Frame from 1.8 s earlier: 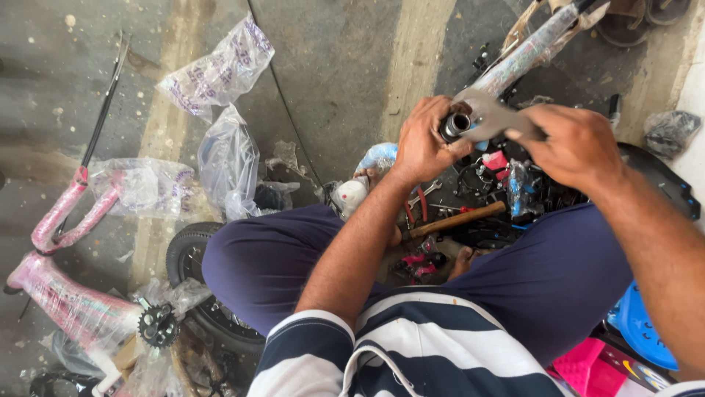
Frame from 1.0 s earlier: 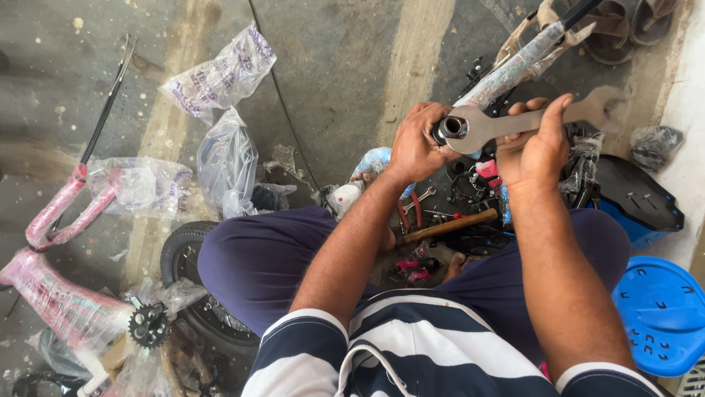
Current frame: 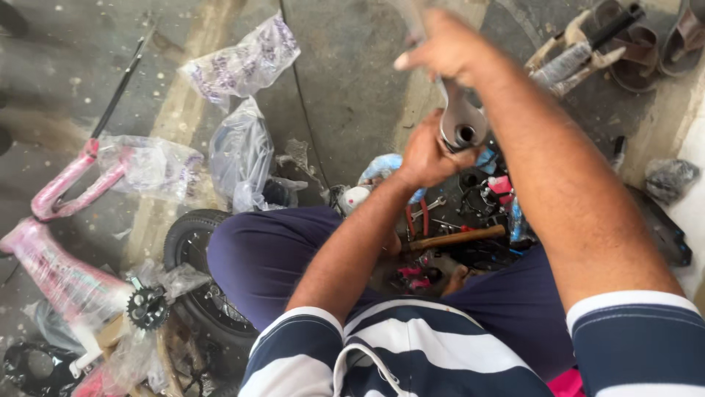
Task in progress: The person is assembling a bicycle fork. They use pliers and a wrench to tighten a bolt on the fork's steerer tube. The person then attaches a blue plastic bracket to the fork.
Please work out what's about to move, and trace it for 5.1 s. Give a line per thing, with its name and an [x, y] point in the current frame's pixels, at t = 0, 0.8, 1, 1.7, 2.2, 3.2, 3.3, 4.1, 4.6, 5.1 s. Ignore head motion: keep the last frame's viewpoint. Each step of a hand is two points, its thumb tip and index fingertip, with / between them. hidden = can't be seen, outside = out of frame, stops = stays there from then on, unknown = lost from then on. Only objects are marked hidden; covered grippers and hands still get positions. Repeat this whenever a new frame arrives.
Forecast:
large steel open-ended wrench: [435, 61] [506, 83] [425, 70] [540, 166] [384, 151] [429, 206] [450, 219] [458, 223] [627, 198] [462, 222]
plastic-wrapped blue bicycle frame with fork: [540, 79] [533, 101] [535, 98] [527, 102] [532, 99] [539, 95] [539, 96] [538, 101] [549, 100] [549, 105]
round metal headset nut: [465, 135] [450, 136] [431, 130] [449, 128] [455, 134] [468, 129] [473, 133] stops
left hand: [475, 158]/[468, 129] [468, 163]/[465, 129] [465, 154]/[463, 130] [459, 154]/[458, 127] [471, 162]/[470, 137] [471, 153]/[472, 133] [470, 152]/[472, 133] [469, 158]/[473, 136] [482, 152]/[479, 123] [491, 147]/[473, 121]
right hand: [396, 69]/[404, 44] [521, 30]/[507, 35] [390, 46]/[413, 3] [577, 158]/[566, 154] [328, 169]/[327, 147] [395, 228]/[399, 214] [412, 257]/[421, 241] [426, 254]/[429, 239] [696, 210]/[667, 195] [445, 205]/[455, 202]

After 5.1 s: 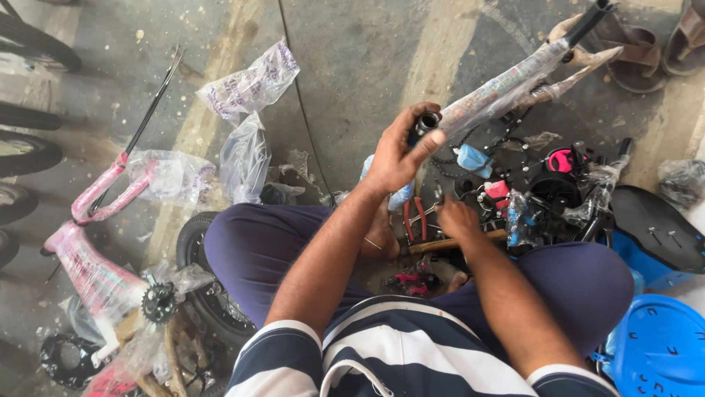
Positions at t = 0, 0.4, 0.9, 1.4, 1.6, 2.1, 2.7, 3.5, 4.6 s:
large steel open-ended wrench: [454, 221] [433, 222] stops
plastic-wrapped blue bicycle frame with fork: [496, 90] [496, 83] [493, 86] [498, 80] [495, 86] [494, 83] [498, 78] [408, 144] [501, 85]
left hand: [445, 134]/[429, 111] [453, 135]/[424, 109] [437, 142]/[433, 112] [444, 147]/[431, 119] [444, 149]/[433, 120] [439, 147]/[433, 116] [451, 141]/[436, 109] [67, 25]/[33, 36] [435, 132]/[422, 115]
right hand: [436, 205]/[447, 202] [460, 128]/[464, 122] [415, 140]/[413, 110] [422, 132]/[427, 113] [414, 142]/[411, 117] [423, 136]/[439, 119] [427, 143]/[413, 121] [427, 127]/[424, 106] [408, 132]/[421, 112]

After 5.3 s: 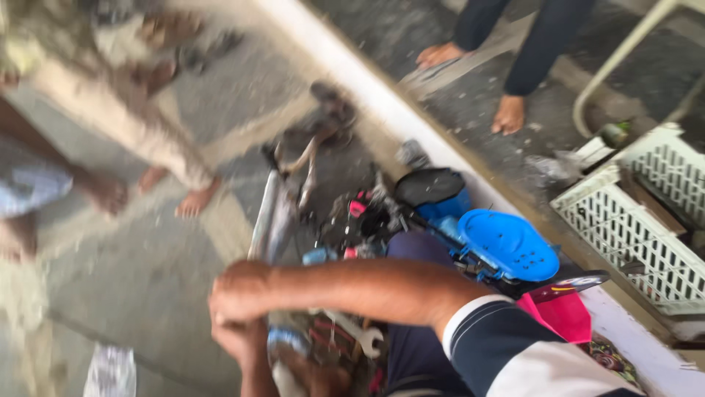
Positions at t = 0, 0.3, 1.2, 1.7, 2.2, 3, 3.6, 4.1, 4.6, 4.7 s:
plastic-wrapped blue bicycle frame with fork: [270, 221] [276, 209] [271, 241] [269, 245] [276, 249] [276, 226] [278, 223] [274, 234] stops
blue basket with black lid: [433, 194] [433, 194] [433, 194] [433, 194] [433, 194] [433, 194] [442, 188] [449, 193] [442, 161] [441, 160]
left hand: [254, 293]/[239, 292] [258, 287]/[239, 285] [255, 265]/[248, 271] [261, 271]/[247, 276] [264, 274]/[256, 273] [263, 273]/[246, 278] [271, 284]/[253, 279] [231, 344]/[191, 350] [240, 362]/[211, 362] [256, 352]/[228, 349]
right hand: [223, 319]/[224, 312] [242, 307]/[214, 301] [334, 299]/[331, 292] [340, 294]/[340, 295] [319, 281]/[322, 286] [527, 231]/[540, 224] [476, 199]/[478, 194] [467, 187]/[468, 189] [477, 176]/[483, 178] [466, 193]/[469, 194]

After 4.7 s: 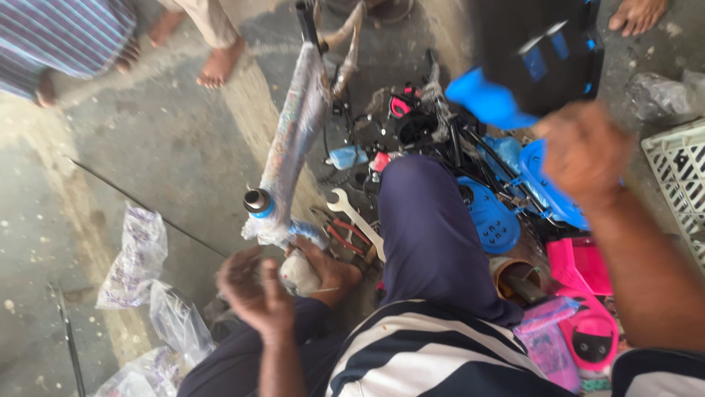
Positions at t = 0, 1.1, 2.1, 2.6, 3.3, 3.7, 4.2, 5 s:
plastic-wrapped blue bicycle frame with fork: [293, 132] [293, 132] [284, 174] [278, 166] [272, 134] stops
small light-blue slotted bracket: hidden hidden hidden [377, 210] [349, 193] [295, 225] [252, 224] [263, 221]
blue basket with black lid: [527, 64] hidden [488, 116] stops
left hand: [269, 262]/[239, 257] [276, 186]/[235, 188] [274, 185]/[265, 188] [274, 187]/[264, 189] [277, 188]/[243, 178] [325, 261]/[287, 240] [227, 229]/[246, 222] [238, 212]/[255, 210]

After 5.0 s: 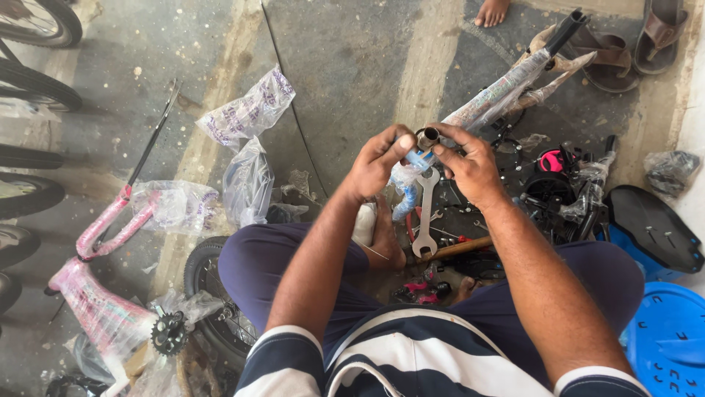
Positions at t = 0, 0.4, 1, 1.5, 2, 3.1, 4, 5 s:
round metal headset nut: [430, 136] [446, 141] [470, 138] [436, 127] [429, 133] [435, 129] [430, 135] [432, 134]
left hand: [411, 137]/[418, 147] [445, 170]/[413, 117] [444, 147]/[427, 128] [443, 145]/[425, 128] [445, 144]/[424, 127] [439, 147]/[424, 128] stops
right hand: [434, 146]/[430, 128] [447, 144]/[443, 131] [465, 155]/[464, 131] [438, 133]/[439, 122] [438, 144]/[422, 130] [425, 146]/[433, 123] [434, 143]/[418, 128] [427, 144]/[418, 128]

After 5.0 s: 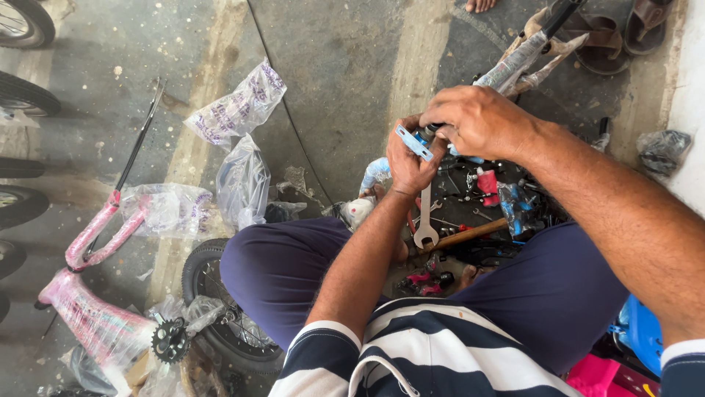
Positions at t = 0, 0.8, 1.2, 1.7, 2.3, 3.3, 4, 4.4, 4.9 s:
right hand: [433, 136]/[423, 120] [432, 132]/[441, 111] [436, 132]/[422, 120] [424, 130]/[436, 115] [429, 134]/[442, 116] [423, 134]/[450, 120] [416, 130]/[438, 114] [466, 139]/[468, 144] [417, 206]/[428, 202]

